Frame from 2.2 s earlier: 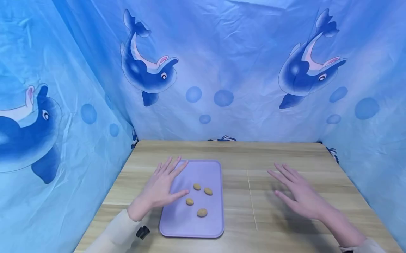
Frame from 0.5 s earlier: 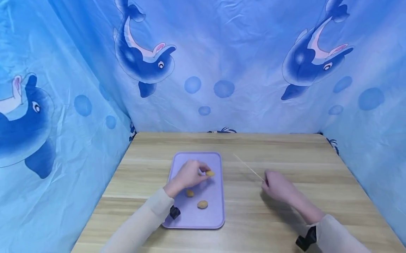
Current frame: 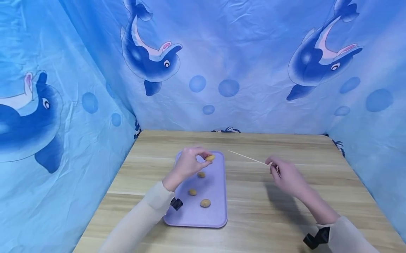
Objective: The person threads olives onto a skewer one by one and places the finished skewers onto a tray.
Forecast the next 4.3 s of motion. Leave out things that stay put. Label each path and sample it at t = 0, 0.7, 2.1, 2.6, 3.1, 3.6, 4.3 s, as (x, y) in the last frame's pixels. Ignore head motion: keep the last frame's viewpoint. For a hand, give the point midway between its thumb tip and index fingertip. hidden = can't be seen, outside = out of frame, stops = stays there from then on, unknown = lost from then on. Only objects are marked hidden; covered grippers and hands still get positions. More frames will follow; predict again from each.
thin wooden skewer: (255, 160) (245, 165) (243, 162) (241, 162) (238, 163) (236, 164) (236, 160)
right hand: (266, 167) (258, 169) (258, 166) (255, 167) (252, 168) (250, 168) (250, 165)

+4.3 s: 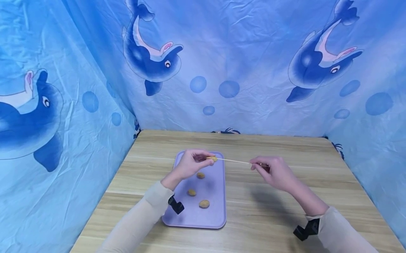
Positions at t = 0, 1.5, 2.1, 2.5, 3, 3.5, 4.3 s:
thin wooden skewer: (235, 161) (233, 162) (230, 163) (230, 163) (231, 163) (228, 163) (223, 163)
yellow-brown olive: (213, 159) (216, 160) (218, 162) (219, 162) (222, 163) stops
left hand: (211, 161) (213, 161) (215, 162) (217, 164) (220, 165) stops
right hand: (249, 166) (245, 166) (242, 167) (241, 167) (240, 167) (237, 167) (234, 168)

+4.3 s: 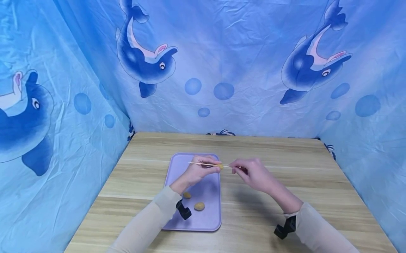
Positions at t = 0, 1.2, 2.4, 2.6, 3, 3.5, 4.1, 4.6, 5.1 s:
thin wooden skewer: (218, 165) (215, 167) (223, 167) (226, 167) (229, 170) (233, 170) (236, 170) (235, 166) (234, 165)
yellow-brown olive: (219, 167) (224, 169) (230, 169) (235, 170) (238, 173) (242, 173) (244, 172) (243, 170) (242, 168)
yellow-brown olive: (196, 178) (196, 178) (196, 178) (196, 178) (196, 178) (196, 176) (199, 157) (201, 158) (202, 159)
left hand: (218, 168) (221, 170) (211, 164) (201, 160) (194, 172) (193, 178) (198, 159) (200, 160) (200, 161)
right hand: (228, 169) (227, 172) (233, 171) (238, 172) (242, 175) (245, 176) (248, 176) (247, 173) (246, 172)

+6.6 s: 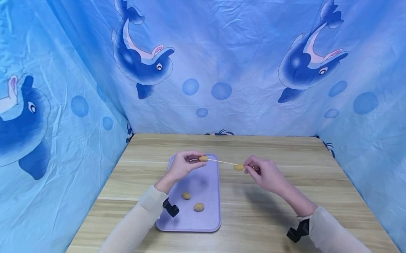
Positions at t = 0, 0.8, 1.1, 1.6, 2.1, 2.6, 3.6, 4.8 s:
thin wooden skewer: (230, 164) (229, 164) (228, 164) (227, 163) (224, 163) (225, 163) (222, 163) (219, 164)
yellow-brown olive: (239, 167) (238, 168) (237, 167) (236, 166) (233, 166) (233, 166) (230, 167) (226, 167)
yellow-brown olive: (203, 159) (206, 161) (206, 161) (207, 161) (207, 161) (211, 162) stops
left hand: (201, 161) (204, 163) (204, 163) (206, 163) (206, 162) (210, 164) stops
right hand: (242, 169) (241, 170) (240, 170) (240, 169) (237, 168) (236, 169) (234, 169) (229, 170)

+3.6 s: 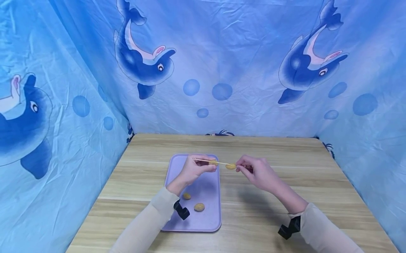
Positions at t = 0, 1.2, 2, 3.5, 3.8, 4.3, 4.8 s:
yellow-brown olive: (213, 163) (213, 164) (215, 165) (222, 164) (220, 165) (224, 163) (226, 163)
yellow-brown olive: (187, 196) (187, 196) (187, 196) hidden (187, 196) (194, 156) (197, 154)
left hand: (213, 165) (213, 166) (213, 167) (187, 194) (184, 199) (192, 159) (194, 156)

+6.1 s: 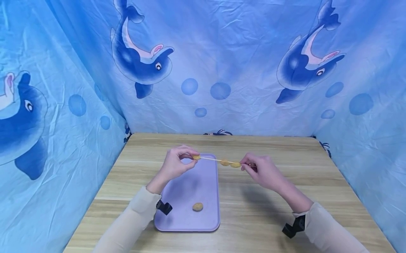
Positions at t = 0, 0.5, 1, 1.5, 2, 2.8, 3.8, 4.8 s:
left hand: (195, 160) (196, 161) (197, 162) stops

